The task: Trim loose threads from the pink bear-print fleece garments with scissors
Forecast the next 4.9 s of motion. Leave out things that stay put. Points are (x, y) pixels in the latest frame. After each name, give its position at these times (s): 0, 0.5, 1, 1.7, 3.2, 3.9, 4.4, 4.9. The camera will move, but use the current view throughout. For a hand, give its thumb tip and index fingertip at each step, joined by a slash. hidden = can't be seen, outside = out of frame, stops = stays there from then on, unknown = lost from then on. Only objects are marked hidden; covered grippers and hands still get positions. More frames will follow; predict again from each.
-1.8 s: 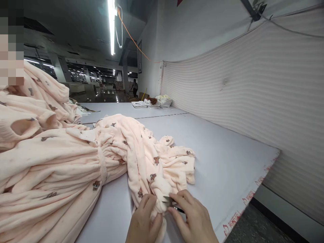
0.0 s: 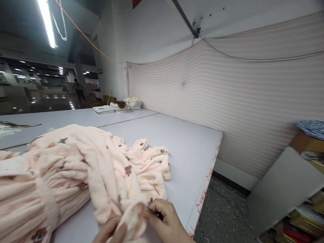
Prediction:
black thread snips: (157, 215) (159, 192) (173, 214) (163, 213) (152, 239) (147, 239) (150, 235) (166, 220)
tied bundle of pink bear-print fleece garments: (63, 175) (109, 159) (74, 179) (51, 198) (48, 203) (52, 200) (53, 197) (53, 198)
right hand: (150, 211)/(150, 220) (161, 193)/(158, 190) (158, 215)/(157, 200) (153, 216)/(151, 215) outside/(143, 233) (147, 241)/(139, 235) outside/(137, 234) (158, 220)/(157, 218)

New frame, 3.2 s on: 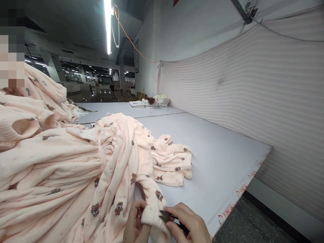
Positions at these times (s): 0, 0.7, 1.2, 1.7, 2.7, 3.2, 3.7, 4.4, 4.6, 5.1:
black thread snips: (171, 219) (167, 217) (170, 215) (185, 211) (187, 205) (183, 179) (176, 192) stops
tied bundle of pink bear-print fleece garments: (106, 162) (108, 161) (108, 159) (108, 160) (111, 160) (110, 157) (113, 156) stops
right hand: (170, 222)/(164, 211) (167, 218)/(160, 210) (168, 221)/(160, 209) (177, 207)/(176, 205) (181, 203)/(177, 196) (180, 181)/(175, 181) (177, 195)/(174, 185) (177, 191)/(173, 187) (176, 191)/(173, 184) (173, 191)/(171, 186)

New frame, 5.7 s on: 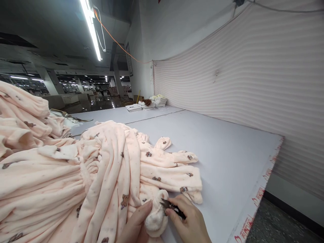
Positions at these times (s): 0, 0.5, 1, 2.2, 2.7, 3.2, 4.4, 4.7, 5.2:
black thread snips: (173, 208) (202, 183) (197, 208) (188, 204) (184, 209) (186, 208) (197, 180) (196, 194) (198, 214)
left hand: (154, 201)/(166, 196) (158, 209)/(158, 219) (183, 206)/(179, 207) (163, 204)/(167, 202) stops
right hand: (169, 207)/(165, 202) (204, 189)/(198, 175) (188, 204)/(189, 206) (182, 202)/(181, 202) (179, 211)/(172, 201) (181, 211)/(174, 201) (192, 180)/(194, 183) (191, 195)/(190, 194) (195, 211)/(192, 208)

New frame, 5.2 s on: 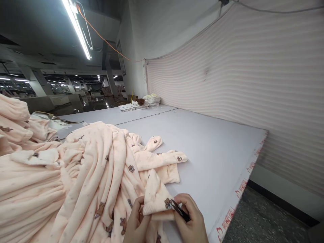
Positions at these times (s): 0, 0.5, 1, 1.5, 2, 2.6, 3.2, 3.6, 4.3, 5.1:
black thread snips: (180, 211) (173, 223) (174, 212) (175, 215) (175, 211) (175, 195) (180, 189) (175, 194) (168, 199) (170, 194)
tied bundle of pink bear-print fleece garments: (77, 181) (74, 183) (75, 181) (76, 180) (77, 180) (79, 178) (80, 173) (78, 174) stops
left hand: (152, 207)/(150, 199) (156, 210)/(155, 203) (152, 215)/(155, 204) (153, 204)/(159, 211) (156, 209)/(157, 217) (146, 217)/(147, 209) (171, 204)/(167, 189) (159, 205)/(158, 190) (154, 204)/(160, 191) (156, 202)/(160, 190)
right hand: (177, 209)/(174, 206) (168, 223)/(169, 218) (171, 208)/(169, 199) (170, 216)/(166, 208) (170, 211)/(165, 205) (171, 192)/(170, 190) (173, 187)/(177, 199) (173, 196)/(168, 192) (170, 199)/(165, 193) (171, 196)/(167, 191)

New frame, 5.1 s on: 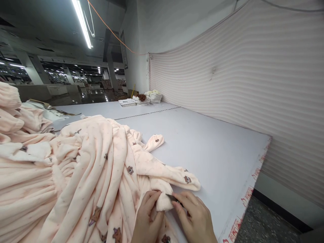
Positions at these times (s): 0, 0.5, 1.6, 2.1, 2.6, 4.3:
black thread snips: (176, 201) (176, 194) (198, 183) (195, 204) (195, 208) (179, 231)
tied bundle of pink bear-print fleece garments: (73, 177) (74, 177) (78, 172) (77, 173) (74, 177) (69, 182)
left hand: (159, 209)/(165, 196) (159, 198)/(168, 201) (173, 214)/(176, 192) (177, 219)/(181, 202) (173, 234)/(170, 234) (156, 215)/(164, 218)
right hand: (177, 204)/(172, 197) (173, 193)/(174, 196) (191, 179)/(191, 191) (192, 204)/(184, 208) (182, 207)/(180, 202) (173, 233)/(168, 218)

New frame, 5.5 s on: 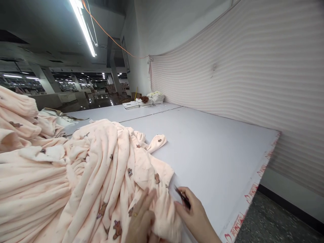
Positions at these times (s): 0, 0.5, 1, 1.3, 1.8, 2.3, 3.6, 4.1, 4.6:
black thread snips: (183, 198) (177, 191) (191, 221) (187, 224) (175, 227) (183, 223) (180, 170) (166, 168) (200, 190)
tied bundle of pink bear-print fleece garments: (83, 177) (83, 178) (84, 188) (83, 189) (84, 188) (84, 186) hidden (86, 174) (91, 173)
right hand: (177, 201)/(173, 193) (180, 193)/(174, 190) (182, 223)/(180, 225) (190, 228)/(182, 219) (179, 227)/(169, 220) (187, 225)/(178, 210) (176, 170)/(173, 174) (169, 169)/(165, 169) (193, 187)/(189, 191)

